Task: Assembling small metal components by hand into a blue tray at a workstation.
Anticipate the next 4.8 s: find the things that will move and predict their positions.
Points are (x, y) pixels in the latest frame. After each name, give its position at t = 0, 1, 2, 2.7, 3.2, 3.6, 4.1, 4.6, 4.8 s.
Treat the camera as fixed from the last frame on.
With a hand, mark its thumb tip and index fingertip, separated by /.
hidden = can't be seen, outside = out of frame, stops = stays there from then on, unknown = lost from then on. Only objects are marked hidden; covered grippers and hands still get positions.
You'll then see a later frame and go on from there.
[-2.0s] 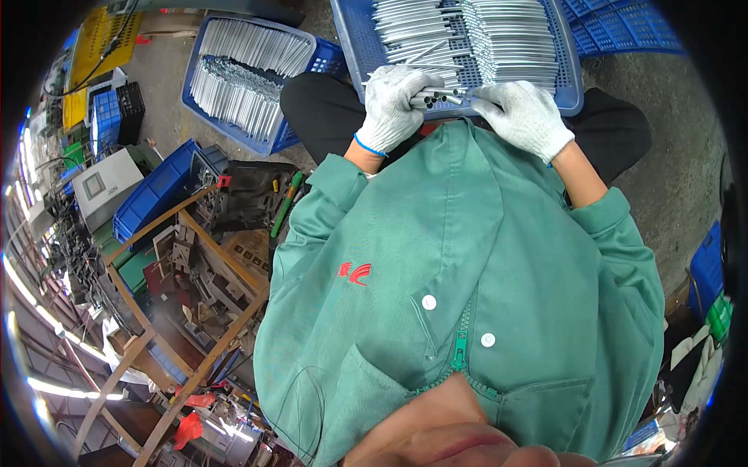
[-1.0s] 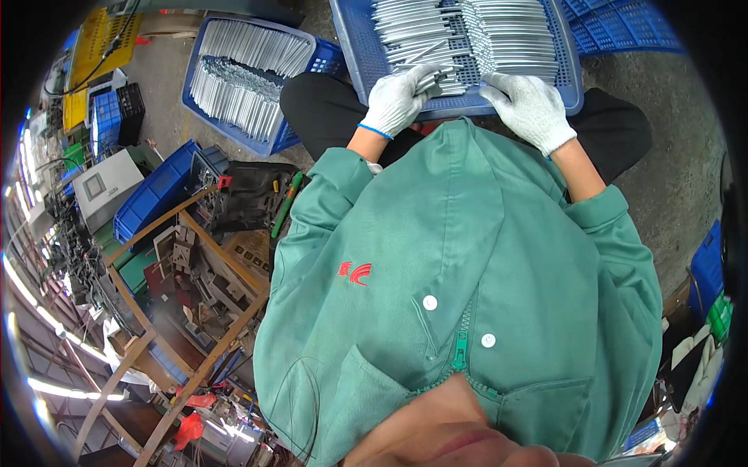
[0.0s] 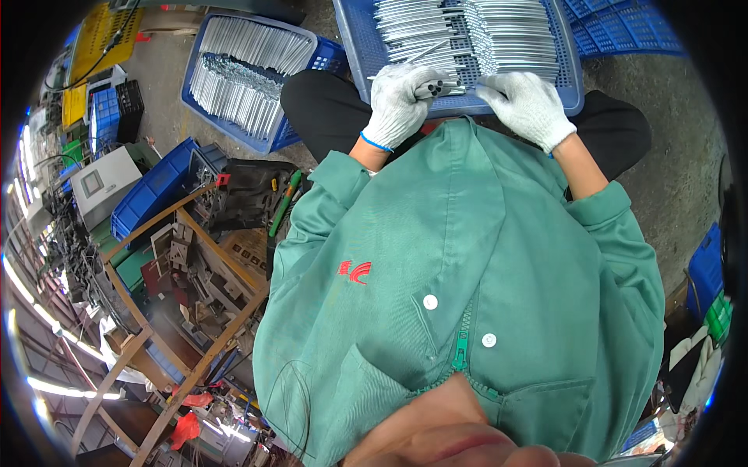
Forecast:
left hand: (438, 92)/(447, 78) (432, 86)/(433, 74) (440, 100)/(444, 91) (429, 93)/(445, 79) (414, 88)/(434, 76) (418, 89)/(433, 82) (423, 93)/(444, 75) (427, 92)/(445, 77) (430, 93)/(444, 79)
right hand: (485, 86)/(487, 84) (485, 88)/(491, 78) (486, 86)/(492, 70) (488, 88)/(491, 81) (489, 79)/(489, 71) (481, 93)/(485, 79) (480, 86)/(484, 85) (480, 91)/(485, 86) (475, 103)/(479, 103)

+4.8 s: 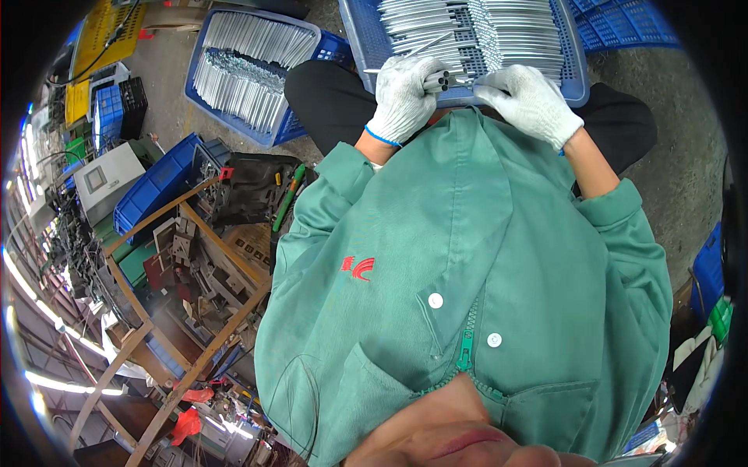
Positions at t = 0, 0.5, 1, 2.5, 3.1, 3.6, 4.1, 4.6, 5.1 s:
left hand: (436, 83)/(450, 69) (437, 78)/(440, 65) (442, 82)/(439, 65) (437, 81)/(458, 65) (436, 85)/(453, 68) (446, 85)/(454, 69) (450, 91)/(460, 76) (445, 82)/(457, 66) (445, 81)/(456, 66)
right hand: (482, 93)/(485, 94) (492, 80)/(500, 75) (490, 78)/(496, 71) (489, 80)/(495, 69) (483, 84)/(487, 81) (486, 83)/(491, 72) (484, 81)/(490, 68) (484, 81)/(490, 83) (481, 85)/(483, 81)

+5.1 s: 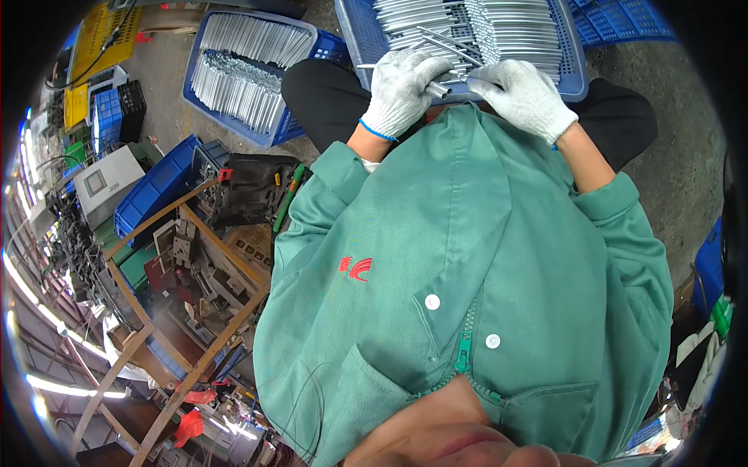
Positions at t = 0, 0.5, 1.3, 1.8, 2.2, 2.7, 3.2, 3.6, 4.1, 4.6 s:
bundle of silver metal tubes: (435, 84) (434, 75) (435, 78) (435, 78) (432, 73) (435, 76) (440, 76) (436, 73) (438, 74) (429, 70)
right hand: (478, 80)/(480, 77) (480, 79)/(482, 69) (481, 74)/(486, 73) (479, 68)/(483, 60) (480, 69)/(483, 63) (477, 74)/(481, 66) (481, 73)/(484, 65) (480, 72)/(484, 65) (479, 68)/(485, 58) (498, 73)/(502, 70)

